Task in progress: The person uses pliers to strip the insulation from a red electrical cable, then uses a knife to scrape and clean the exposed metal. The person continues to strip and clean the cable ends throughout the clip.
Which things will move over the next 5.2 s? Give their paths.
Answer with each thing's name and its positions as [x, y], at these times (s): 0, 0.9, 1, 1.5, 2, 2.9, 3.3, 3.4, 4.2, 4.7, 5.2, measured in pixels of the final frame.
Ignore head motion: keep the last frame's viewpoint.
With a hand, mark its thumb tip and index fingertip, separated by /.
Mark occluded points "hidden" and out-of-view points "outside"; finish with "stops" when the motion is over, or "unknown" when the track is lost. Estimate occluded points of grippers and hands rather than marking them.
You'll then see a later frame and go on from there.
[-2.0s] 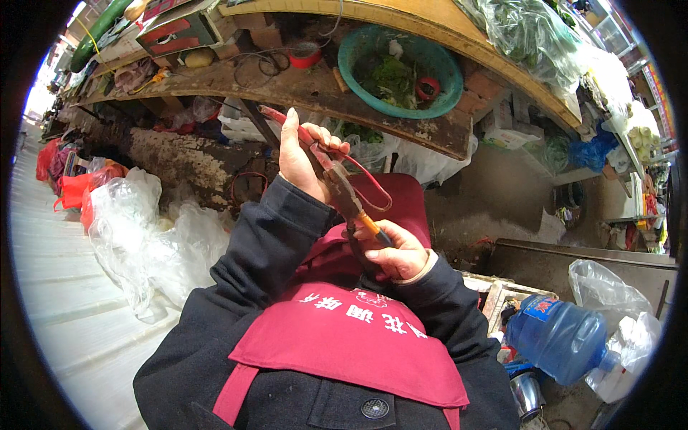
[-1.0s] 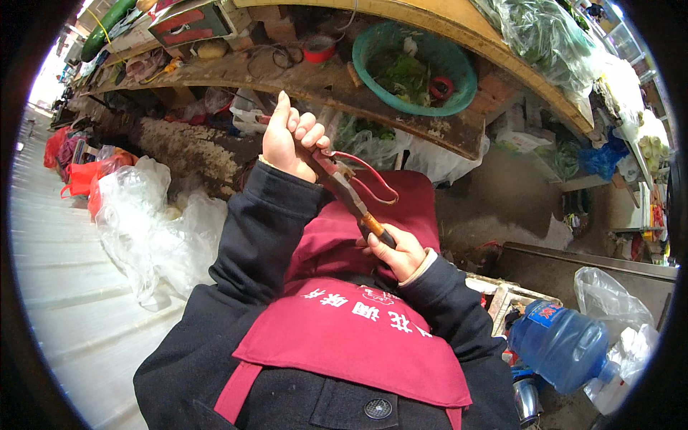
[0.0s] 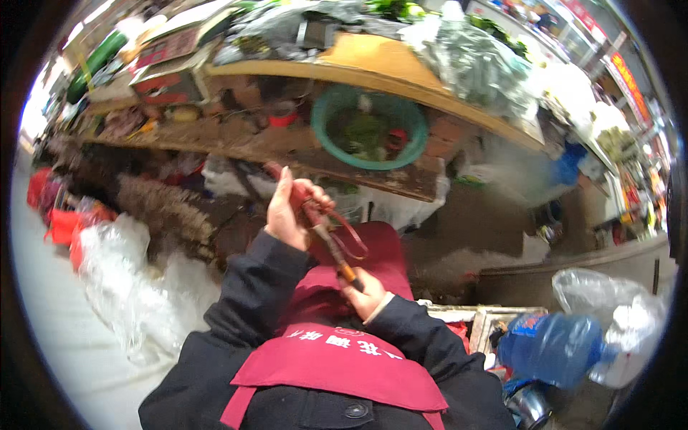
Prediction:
red metal spring clamp with loop handle: [311, 207] [326, 189] [329, 187] [337, 172] [346, 139] [378, 92] [373, 104] [373, 104] [380, 66] [385, 63] [386, 64]
pliers with orange and black handles: [341, 263] [341, 246] [343, 244] [350, 231] [366, 178] [413, 120] [399, 122] [397, 119] [404, 89] [439, 66] [447, 59]
left hand: [282, 166]/[304, 188] [311, 185]/[339, 188] [316, 182]/[338, 187] [315, 168]/[345, 177] [340, 141]/[357, 144] [369, 89]/[382, 106] [361, 116]/[369, 111] [361, 114]/[367, 116] [361, 71]/[360, 66] stops
right hand: [336, 283]/[338, 278] [341, 261]/[331, 268] [341, 260]/[331, 266] [349, 245]/[332, 258] [376, 195]/[343, 208] [398, 142]/[401, 139] [392, 147]/[394, 133] [389, 144]/[393, 132] [414, 115]/[421, 85] [438, 89]/[451, 66] [445, 88]/[461, 56]

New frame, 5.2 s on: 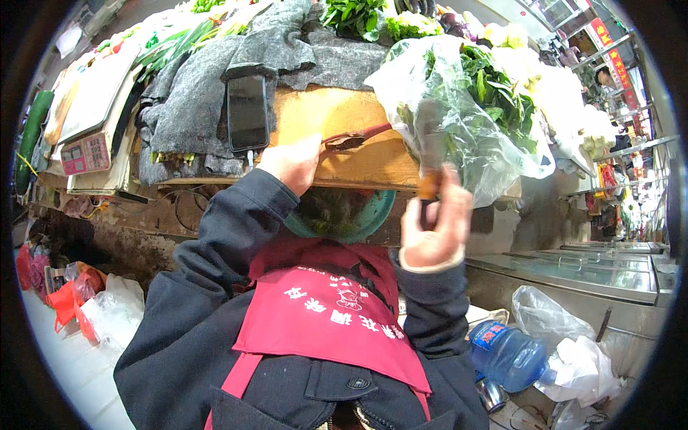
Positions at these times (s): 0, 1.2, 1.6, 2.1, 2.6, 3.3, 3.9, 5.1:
red metal spring clamp with loop handle: [347, 141] [347, 144] [348, 140] [346, 139] [345, 141] [348, 140] [349, 140] [324, 156]
pliers with orange and black handles: [430, 167] [360, 185] [405, 195] [357, 182] [366, 173] [480, 227] [358, 175] [353, 119]
left hand: [316, 154]/[313, 154] [318, 154]/[315, 152] [319, 154]/[316, 153] [321, 153]/[316, 151] [321, 152]/[315, 151] [321, 151]/[316, 149] [322, 151]/[314, 150] [293, 175]/[301, 160]
right hand: [420, 211]/[449, 172] [380, 212]/[397, 175] [393, 221]/[409, 186] [383, 210]/[393, 173] [376, 208]/[395, 164] [402, 209]/[443, 186] [374, 214]/[388, 170] [357, 150]/[368, 119]

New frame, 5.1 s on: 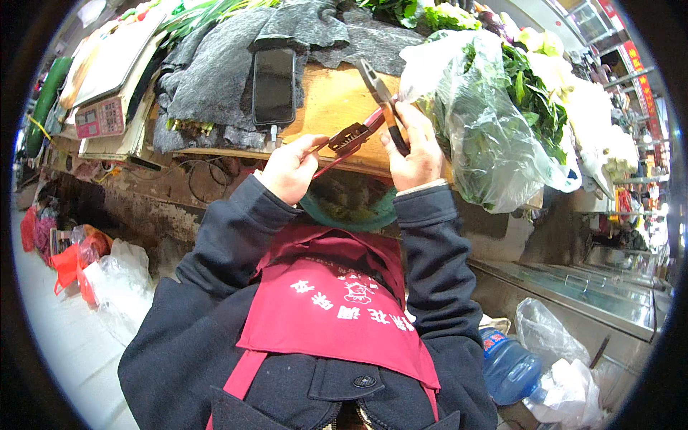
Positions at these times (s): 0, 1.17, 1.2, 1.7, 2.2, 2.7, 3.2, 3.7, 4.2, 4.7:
red metal spring clamp with loop handle: [349, 139] [350, 146] [350, 147] [344, 139] [356, 144] [371, 139] [364, 138] [366, 156] [382, 146] [374, 154]
pliers with orange and black handles: [385, 103] [377, 93] [380, 93] [422, 164] [396, 189] [415, 202] [398, 209] [422, 217] [429, 212] [414, 206]
left hand: [315, 155]/[325, 140] [330, 180]/[330, 178] [329, 182]/[334, 178] [325, 183]/[347, 171] [348, 188]/[359, 187] [360, 188]/[357, 192] [366, 109]/[372, 95] [348, 119]/[361, 107] [344, 137]/[357, 112] [350, 133]/[358, 121]
right hand: [385, 136]/[400, 106] [376, 119]/[393, 96] [378, 119]/[397, 96] [423, 191]/[414, 177] [401, 212]/[387, 212] [398, 233]/[399, 229] [391, 255]/[394, 231] [410, 263]/[416, 251] [422, 254]/[424, 231] [404, 251]/[405, 232]

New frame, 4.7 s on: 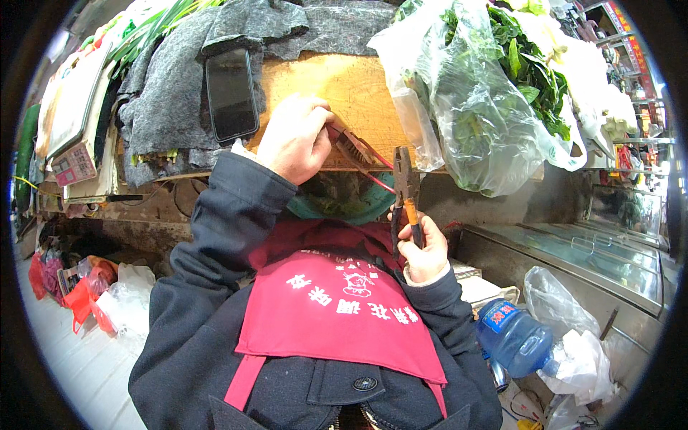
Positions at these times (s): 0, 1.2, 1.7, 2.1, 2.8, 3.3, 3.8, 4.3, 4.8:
red metal spring clamp with loop handle: [354, 148] [353, 149] [347, 154] [362, 147] [369, 147] [371, 137] [366, 142] [352, 154] [335, 165]
pliers with orange and black handles: [405, 197] [413, 188] [387, 193] [411, 185] [420, 167] [420, 152] [424, 159] [407, 182] [380, 199]
left hand: [323, 130]/[330, 115] [355, 86]/[349, 85] [358, 94]/[353, 91] [351, 85]/[352, 80] [349, 91]/[349, 84] [351, 89]/[345, 90] [351, 95]/[345, 97] [339, 114]/[336, 100] [360, 200]/[371, 195]
right hand: [400, 246]/[399, 225] [429, 226]/[424, 193] [401, 243]/[388, 214] [440, 233]/[426, 192] [445, 190]/[442, 178] [453, 180]/[452, 171] [444, 184]/[450, 168] [419, 208]/[433, 197] [396, 232]/[411, 222]

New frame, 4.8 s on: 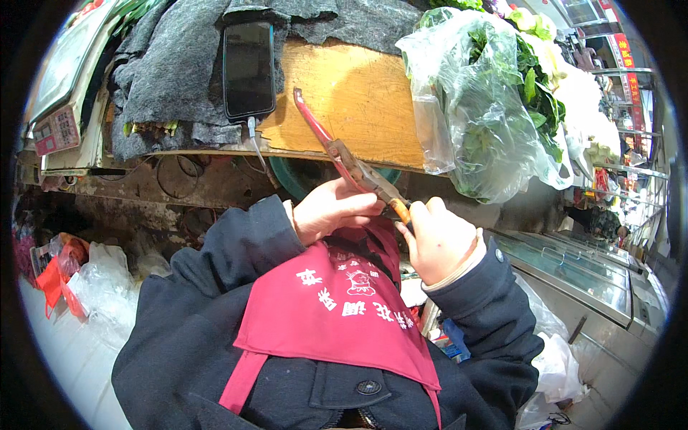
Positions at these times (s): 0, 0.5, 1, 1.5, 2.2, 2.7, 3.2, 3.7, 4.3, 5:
red metal spring clamp with loop handle: [341, 157] [331, 175] [329, 175] [324, 179] [326, 186] [330, 180] [343, 150] stops
pliers with orange and black handles: [389, 196] [380, 211] [381, 200] [385, 201] [391, 194] [395, 186] [412, 164] [412, 163] [415, 160] [407, 158]
left hand: [367, 195]/[374, 190] [316, 141]/[353, 168] [321, 145]/[352, 168] [292, 138]/[329, 162] [303, 161]/[333, 168] [301, 158]/[334, 165] [316, 166]/[317, 141] [317, 157]/[311, 153] stops
right hand: [402, 229]/[417, 221] [403, 243]/[405, 234] [403, 227]/[405, 216] [409, 222]/[410, 214] [421, 200]/[415, 167] [420, 195]/[417, 175] [442, 172]/[434, 153] [441, 167]/[434, 156] [442, 169]/[431, 149] [429, 171]/[421, 151]

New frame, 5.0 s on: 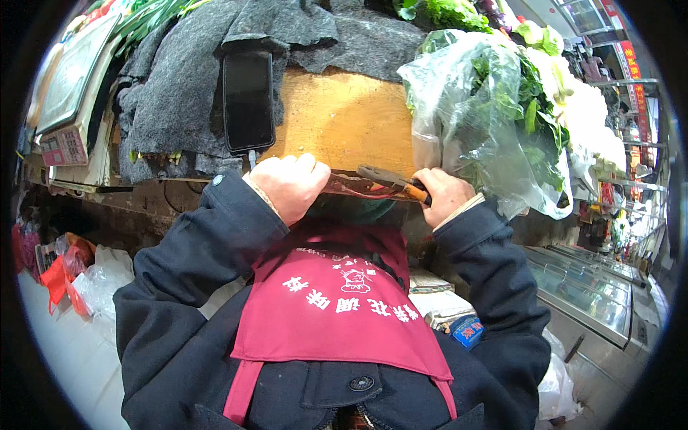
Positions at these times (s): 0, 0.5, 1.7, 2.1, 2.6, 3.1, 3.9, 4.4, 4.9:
red metal spring clamp with loop handle: [344, 183] [354, 191] [365, 170] [365, 173] [366, 180] [365, 181] [366, 185] [362, 181] [368, 175]
pliers with orange and black handles: [405, 186] [423, 203] [393, 96] [413, 143] [421, 188] [413, 192] [402, 184] [403, 185] [415, 171]
left hand: [314, 186]/[311, 180] [324, 191]/[318, 183] [325, 189]/[321, 178] [328, 190]/[326, 183] [333, 200]/[325, 193] [338, 205]/[321, 199] [337, 205]/[321, 200] [344, 202]/[323, 200] [344, 192]/[323, 192]
right hand: [427, 199]/[420, 180] [443, 234]/[443, 199] [403, 62]/[413, 46] [532, 117]/[486, 129] [539, 237]/[495, 199] [544, 226]/[491, 187] [489, 166]/[459, 152] [462, 179]/[434, 156] [479, 144]/[460, 136]

